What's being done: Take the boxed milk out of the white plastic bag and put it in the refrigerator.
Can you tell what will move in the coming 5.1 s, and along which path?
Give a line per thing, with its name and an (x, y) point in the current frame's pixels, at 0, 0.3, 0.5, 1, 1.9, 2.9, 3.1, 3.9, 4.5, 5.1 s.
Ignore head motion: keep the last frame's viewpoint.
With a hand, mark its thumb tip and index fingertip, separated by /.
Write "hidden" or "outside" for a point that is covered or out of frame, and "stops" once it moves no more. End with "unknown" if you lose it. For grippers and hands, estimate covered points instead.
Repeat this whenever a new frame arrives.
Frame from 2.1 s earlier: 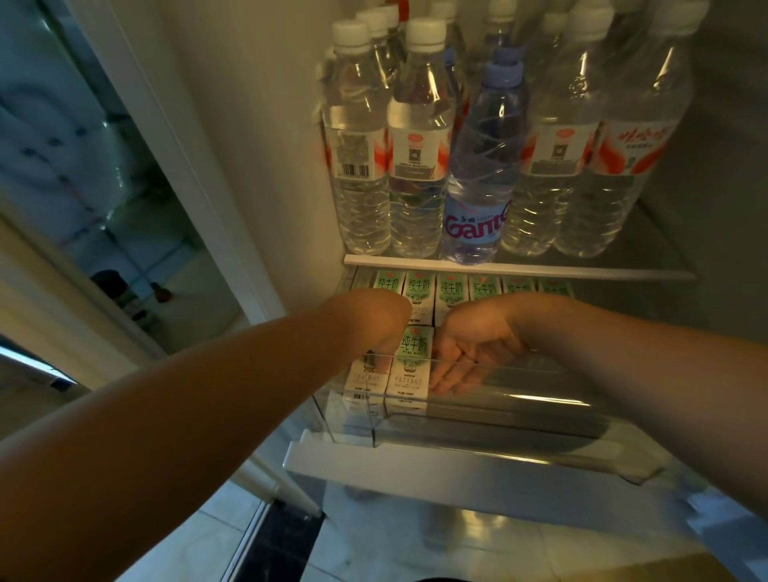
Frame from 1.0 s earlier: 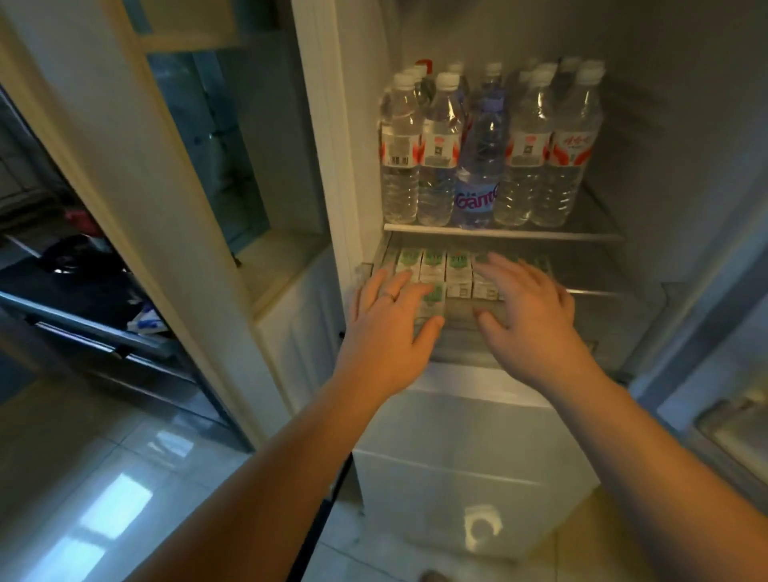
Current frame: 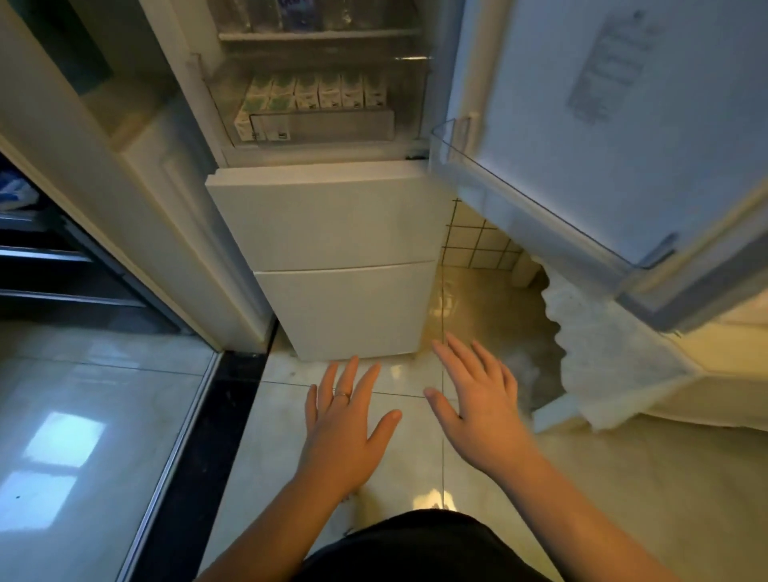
white plastic bag: hidden (765, 263) (765, 263) (765, 263) (765, 263) outside outside outside outside outside
left hand: (396, 405)/(374, 358) (547, 486)/(502, 420) (650, 525)/(603, 454) outside outside outside outside outside/(759, 218) outside outside
right hand: (427, 385)/(434, 341) (576, 475)/(577, 417) (715, 538)/(687, 465) outside outside outside outside outside outside outside

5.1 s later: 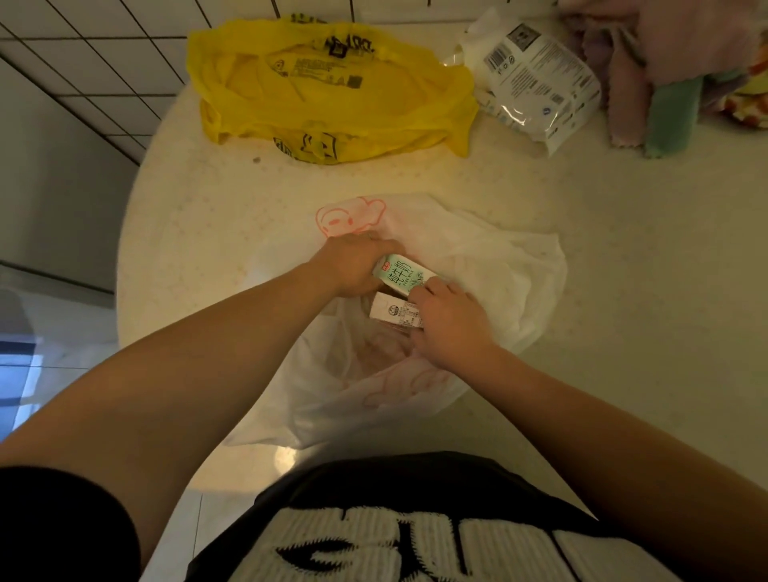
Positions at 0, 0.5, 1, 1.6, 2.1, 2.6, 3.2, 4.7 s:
green and white milk carton: (406, 276) (358, 254) (264, 415) outside outside outside outside outside
green and white milk carton: (397, 311) (428, 305) (368, 419) outside outside outside outside outside
left hand: (388, 281)/(403, 251) (369, 255)/(355, 234) (195, 377)/(268, 361) outside outside outside outside outside
right hand: (411, 322)/(412, 292) (431, 334)/(449, 313) (380, 421)/(337, 388) outside outside outside outside outside

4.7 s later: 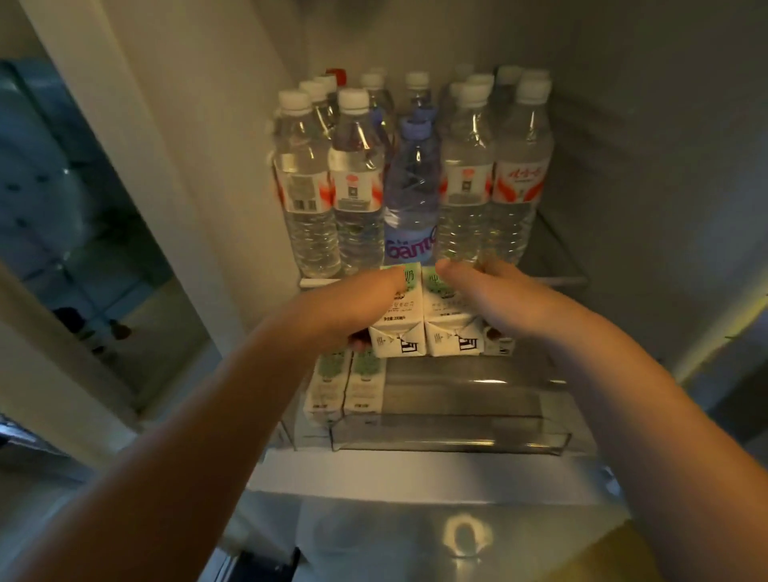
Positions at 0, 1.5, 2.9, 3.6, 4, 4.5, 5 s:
green and white milk carton: (398, 312) (417, 388) (397, 315) stops
green and white milk carton: (450, 312) (456, 390) (427, 316) stops
clear plastic fridge drawer: (444, 396) (444, 396) (444, 396) (441, 401) (447, 356) (442, 316) (428, 346)
left hand: (403, 275)/(408, 310) (406, 370)/(385, 353) (396, 358)/(386, 340) (412, 466)/(393, 405) (414, 419)/(397, 361) (419, 377)/(397, 324) (412, 394)/(390, 343)
right hand: (433, 254)/(452, 262) (452, 365)/(454, 378) (478, 376)/(475, 351) (471, 450)/(513, 385) (471, 401)/(505, 340) (447, 371)/(478, 309) (466, 385)/(477, 327)

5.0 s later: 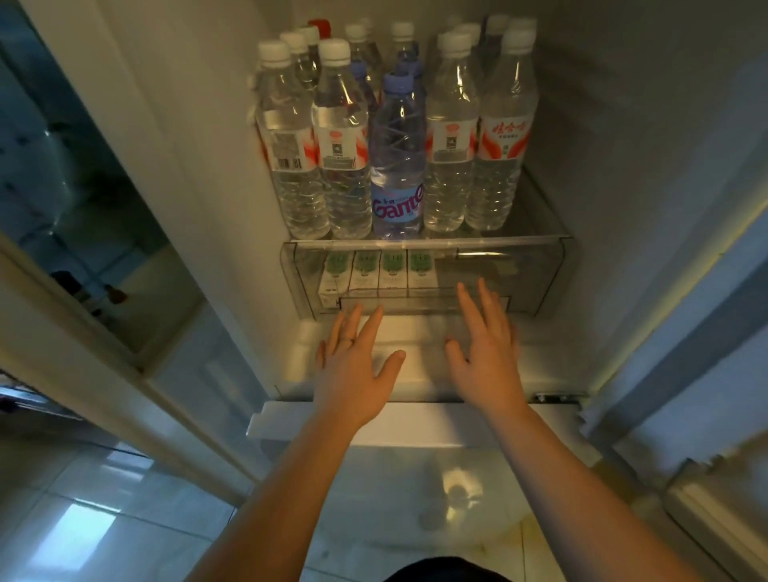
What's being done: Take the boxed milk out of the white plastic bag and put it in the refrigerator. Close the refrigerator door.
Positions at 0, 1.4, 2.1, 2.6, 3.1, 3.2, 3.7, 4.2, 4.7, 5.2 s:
white refrigerator door: (696, 396) (696, 396) (696, 396) outside outside outside (480, 415) (391, 318) (372, 267) (377, 272)
left hand: (399, 349)/(378, 303) outside unknown

